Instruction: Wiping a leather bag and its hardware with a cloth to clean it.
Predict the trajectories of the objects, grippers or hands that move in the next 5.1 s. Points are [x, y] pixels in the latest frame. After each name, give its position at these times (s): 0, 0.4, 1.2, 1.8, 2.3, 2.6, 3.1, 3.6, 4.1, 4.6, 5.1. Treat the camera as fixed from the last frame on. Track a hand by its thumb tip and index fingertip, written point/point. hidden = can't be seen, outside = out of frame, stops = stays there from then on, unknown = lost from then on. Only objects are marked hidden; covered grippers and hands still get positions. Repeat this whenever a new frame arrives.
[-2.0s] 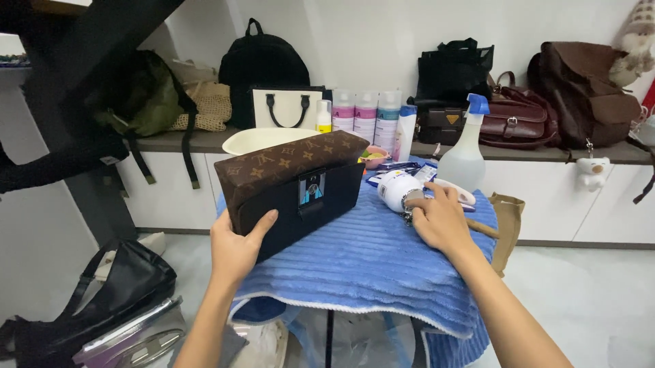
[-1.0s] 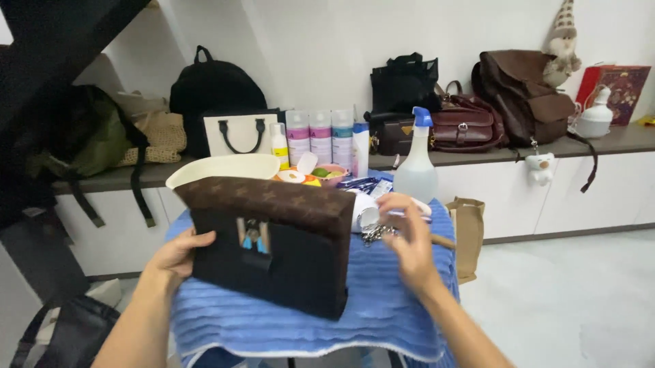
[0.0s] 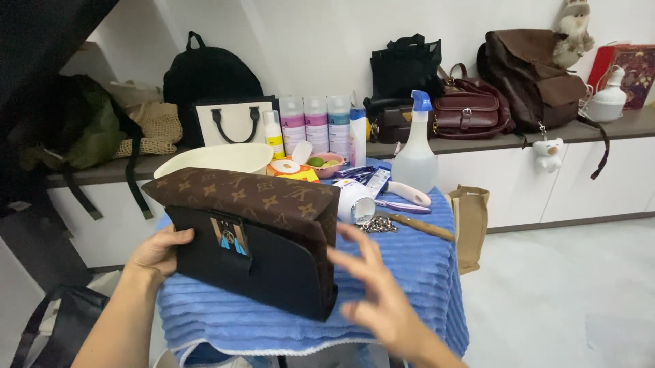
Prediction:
right hand: [343, 307]/[322, 250] [327, 285]/[324, 218] [287, 350]/[298, 292] [271, 284]/[282, 223] [278, 350]/[287, 298] [271, 355]/[289, 300] [263, 341]/[278, 286] [297, 322]/[292, 297] outside/[307, 309] outside/[311, 307] [358, 239]/[365, 215]

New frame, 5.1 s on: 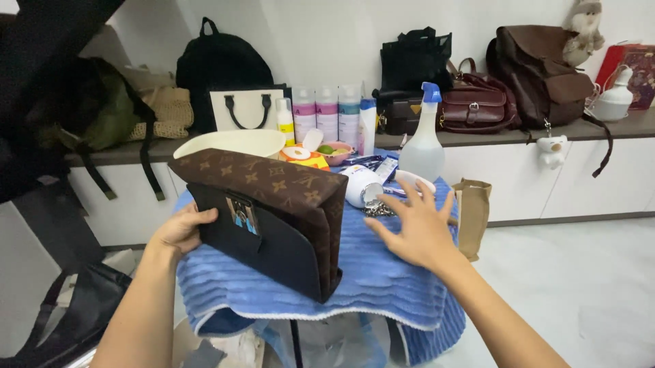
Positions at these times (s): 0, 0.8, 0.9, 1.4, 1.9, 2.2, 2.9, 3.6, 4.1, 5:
right hand: [371, 221]/[379, 200] [353, 220]/[372, 203] [353, 220]/[372, 203] [372, 243]/[367, 212] [348, 304]/[332, 265] [360, 292]/[360, 229] [344, 327]/[344, 284] [310, 317]/[326, 239] [313, 364]/[328, 277] [347, 236]/[342, 196]

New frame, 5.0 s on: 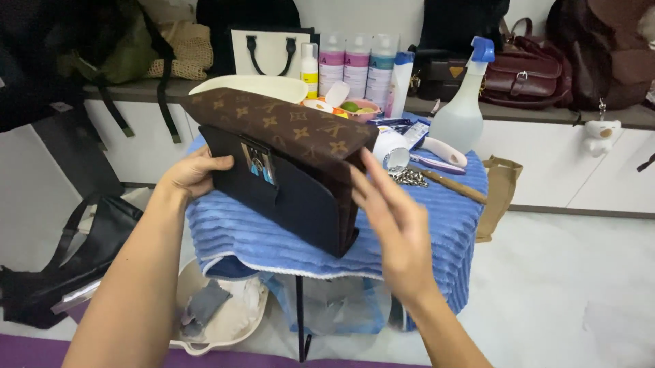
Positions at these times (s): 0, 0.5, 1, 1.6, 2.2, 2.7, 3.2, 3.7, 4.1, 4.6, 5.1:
brown monogram clutch bag with black flap: [283, 166] [282, 165] [274, 162] [243, 171] [277, 165] [284, 165] stops
left hand: [233, 162]/[247, 147] [235, 161]/[245, 144] [236, 160]/[247, 141] [227, 89]/[216, 94] [319, 93]/[298, 106] [322, 91]/[279, 122] [322, 94]/[295, 118] [321, 91]/[294, 122] [321, 90]/[304, 120] [324, 90]/[306, 114] [317, 94]/[310, 102]
right hand: [368, 196]/[367, 152] [321, 273]/[333, 231] [303, 213]/[319, 172] [323, 189]/[315, 205] [348, 181]/[342, 167] [318, 298]/[330, 213] [309, 289]/[338, 221] [299, 282]/[344, 225] [291, 276]/[340, 223] [301, 277]/[341, 184] [351, 271]/[326, 243]

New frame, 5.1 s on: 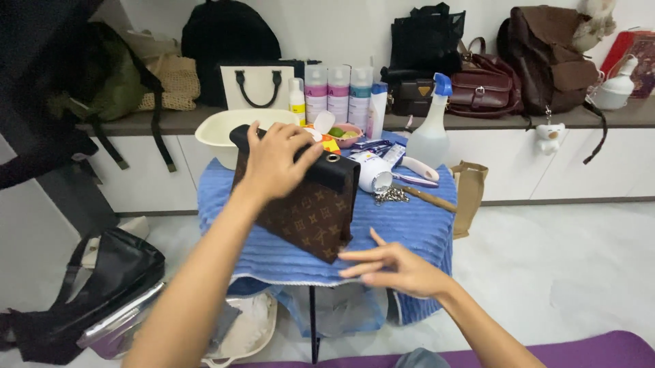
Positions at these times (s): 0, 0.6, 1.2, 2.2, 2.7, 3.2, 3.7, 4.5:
brown monogram clutch bag with black flap: [297, 196] [283, 184] [286, 187] [288, 203] [289, 204] [282, 217] [281, 217] [270, 171]
left hand: [322, 145]/[313, 146] [340, 219]/[324, 159] [306, 230]/[294, 199] [222, 207]/[203, 198] [252, 254]/[243, 230] [267, 237]/[257, 226] [273, 233]/[261, 220] [244, 190]/[226, 175]
right hand: [359, 276]/[337, 256] [334, 221]/[327, 223] [333, 240]/[315, 220] [331, 217]/[336, 197] [362, 169]/[345, 163] [319, 216]/[320, 207] [321, 213]/[317, 190] [419, 173]/[407, 169]

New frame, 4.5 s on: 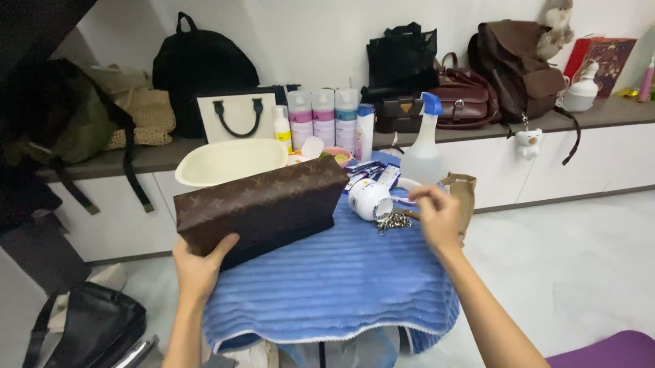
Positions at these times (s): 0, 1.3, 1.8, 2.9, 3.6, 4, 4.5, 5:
brown monogram clutch bag with black flap: [263, 210] [274, 214] [276, 215] [270, 216] [277, 225] [283, 221] [278, 228] [279, 227]
left hand: [236, 235]/[214, 219] [242, 247]/[224, 248] [244, 249]/[222, 259] [244, 250]/[222, 256] [226, 261]/[207, 269] [242, 253]/[222, 261] [231, 261]/[213, 268] [230, 260]/[211, 269]
right hand: [422, 198]/[409, 194] [344, 230]/[353, 186] [330, 231]/[346, 188] [296, 242]/[312, 186] [305, 224]/[295, 202] [353, 172]/[340, 184] [317, 218]/[309, 198] [273, 259]/[311, 183]

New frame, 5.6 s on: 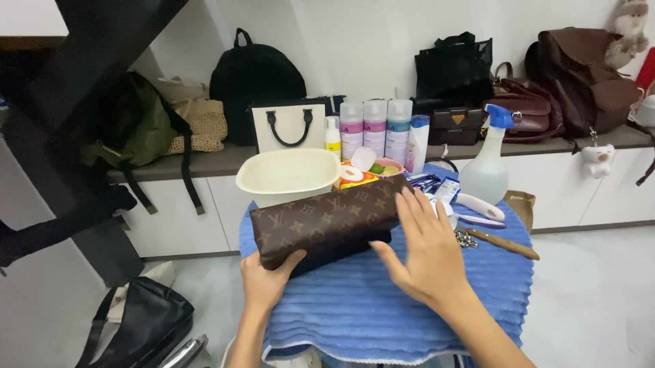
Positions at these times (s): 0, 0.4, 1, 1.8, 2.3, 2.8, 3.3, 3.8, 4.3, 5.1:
brown monogram clutch bag with black flap: [331, 223] [336, 221] [346, 226] [338, 222] [340, 219] [325, 218] [324, 218] [326, 218] [327, 217] [332, 218]
left hand: [302, 252]/[279, 268] [300, 252]/[286, 257] [298, 259]/[279, 271] [303, 253]/[284, 266] [297, 250]/[283, 264] [295, 238]/[281, 266] [296, 243]/[284, 257] [296, 243]/[285, 248] [293, 249]/[279, 267] [299, 248]/[285, 262]
right hand: [376, 242]/[397, 196] [309, 276]/[324, 214] [308, 268]/[308, 239] [323, 264]/[297, 241] [282, 296]/[277, 241] [467, 227]/[474, 242] [459, 246]/[445, 230] [474, 236]/[453, 228] [278, 256]/[271, 225] [279, 231]/[293, 191]

